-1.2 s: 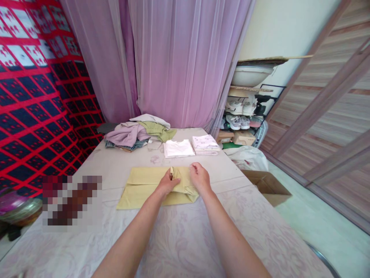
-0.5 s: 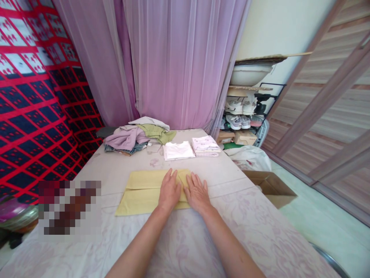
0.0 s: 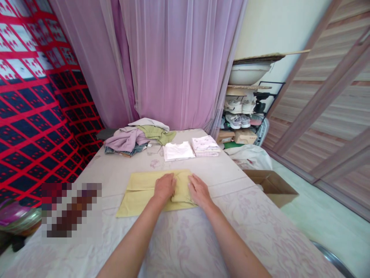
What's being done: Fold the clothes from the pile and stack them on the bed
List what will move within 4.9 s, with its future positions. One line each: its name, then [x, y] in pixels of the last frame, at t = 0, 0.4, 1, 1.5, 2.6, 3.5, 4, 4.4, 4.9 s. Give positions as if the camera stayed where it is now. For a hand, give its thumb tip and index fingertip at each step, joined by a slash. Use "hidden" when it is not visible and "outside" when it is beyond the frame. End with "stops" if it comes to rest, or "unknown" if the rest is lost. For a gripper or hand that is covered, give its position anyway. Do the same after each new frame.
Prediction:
yellow shirt: [156, 193] [158, 192] [158, 192] [157, 192] [145, 193] [160, 193] [161, 191] [161, 192] [167, 191]
left hand: [175, 179]/[175, 177] [180, 176]/[179, 176] [189, 182]/[188, 175] [185, 180]/[185, 172] [158, 171]/[169, 172] [178, 179]/[175, 182] [179, 179]/[178, 180] [189, 168]/[191, 177] [200, 166]/[207, 172]
right hand: [190, 185]/[187, 178] [192, 189]/[191, 179] [197, 190]/[194, 185] [193, 193]/[194, 195] [169, 191]/[167, 182] [199, 190]/[196, 184] [205, 185]/[202, 180] [191, 181]/[190, 172] [209, 171]/[205, 173]

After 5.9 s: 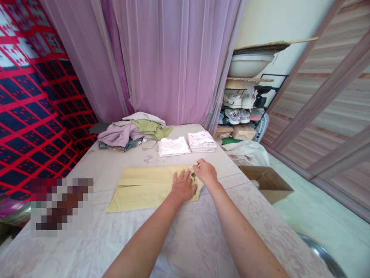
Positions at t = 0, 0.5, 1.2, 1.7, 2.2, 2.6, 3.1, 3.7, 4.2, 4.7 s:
yellow shirt: [155, 187] [149, 187] [150, 188] [151, 187] [145, 187] [140, 187] [140, 188] [139, 186] [125, 188] [125, 189]
left hand: [197, 185]/[194, 174] [178, 187]/[177, 176] [176, 189]/[176, 177] [176, 191]/[175, 177] [169, 186]/[172, 174] [146, 177]/[148, 174] [162, 177]/[162, 169] [153, 171]/[155, 167] [123, 182]/[119, 175] [119, 194]/[117, 192]
right hand: [195, 165]/[196, 165] [178, 172]/[181, 171] [183, 177]/[181, 169] [188, 178]/[192, 173] [171, 180]/[172, 175] [156, 184]/[159, 183] [159, 197]/[161, 183] [156, 189]/[157, 187] [125, 188]/[130, 187] [133, 174]/[135, 178]

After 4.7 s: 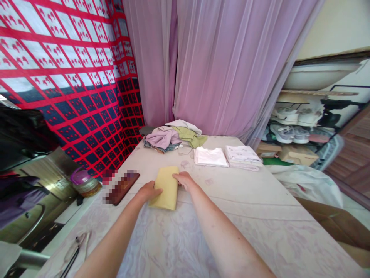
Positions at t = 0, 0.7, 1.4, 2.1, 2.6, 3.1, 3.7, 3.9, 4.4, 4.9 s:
yellow shirt: [165, 187] [202, 192] [195, 194] [199, 193] [198, 194] [198, 195] [198, 194] [199, 192] [210, 155] [212, 155]
left hand: [161, 190]/[157, 187] [199, 195]/[199, 184] [194, 198]/[188, 183] [177, 187]/[177, 185] [181, 186]/[180, 178] [196, 191]/[191, 182] [182, 188]/[179, 193] [186, 189]/[184, 190] [200, 154]/[191, 146] [199, 155]/[200, 152]
right hand: [173, 175]/[174, 178] [221, 195]/[219, 196] [201, 193]/[199, 182] [210, 180]/[211, 178] [212, 181]/[212, 175] [200, 191]/[199, 182] [217, 195]/[219, 199] [218, 195]/[218, 198] [229, 161]/[227, 153] [227, 161]/[224, 156]

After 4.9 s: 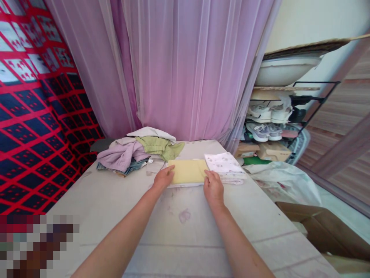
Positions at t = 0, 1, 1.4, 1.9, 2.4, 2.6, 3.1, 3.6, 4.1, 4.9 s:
left hand: [173, 173]/[174, 167] [203, 176]/[200, 167] [206, 179]/[201, 166] [206, 180]/[203, 165] [186, 176]/[183, 165] [186, 177]/[182, 166] [185, 178]/[177, 164] [183, 176]/[176, 163] [163, 200]/[159, 187] [162, 201]/[159, 189]
right hand: [206, 178]/[202, 171] [222, 189]/[218, 187] [214, 189]/[209, 181] [206, 193]/[204, 179] [206, 191]/[204, 180] [194, 181]/[188, 172] [189, 171]/[191, 164] [187, 172]/[188, 164] [196, 209]/[191, 204] [205, 201]/[201, 198]

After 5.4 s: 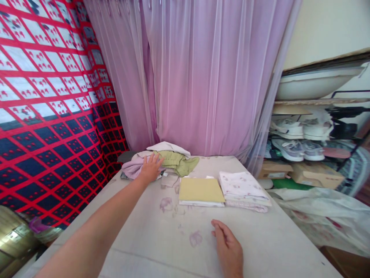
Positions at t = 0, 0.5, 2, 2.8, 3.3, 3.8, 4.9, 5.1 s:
white T-shirt with navy sleeves: [169, 148] [169, 148] [159, 206] [147, 227] [168, 276] [169, 258] [199, 274] [200, 270]
left hand: [160, 170]/[164, 158] [159, 165]/[160, 152] [139, 214]/[136, 210] [148, 265]/[147, 266] outside/[146, 256] outside/[154, 273] [173, 266]/[184, 250] [175, 268]/[182, 264]
right hand: [217, 226]/[213, 222] [214, 229]/[211, 225] [214, 228]/[211, 225] [208, 240]/[204, 234] outside [176, 250]/[175, 246] [248, 268]/[247, 251] [244, 268]/[249, 246]

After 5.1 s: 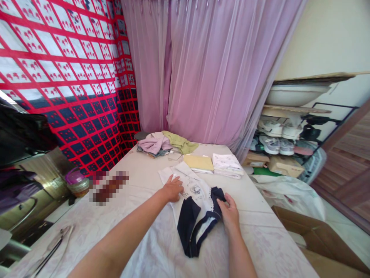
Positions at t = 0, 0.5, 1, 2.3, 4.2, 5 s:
white T-shirt with navy sleeves: [193, 199] [190, 201] [187, 201] [195, 174] [177, 193] [178, 196]
left hand: [178, 198]/[182, 197] [150, 209]/[156, 208] [155, 208]/[156, 207] [160, 172]/[161, 171] unknown
right hand: [218, 199]/[223, 193] [226, 201]/[230, 194] [225, 199]/[228, 193] [218, 161]/[216, 159] [211, 163]/[209, 158] [230, 196]/[232, 200]

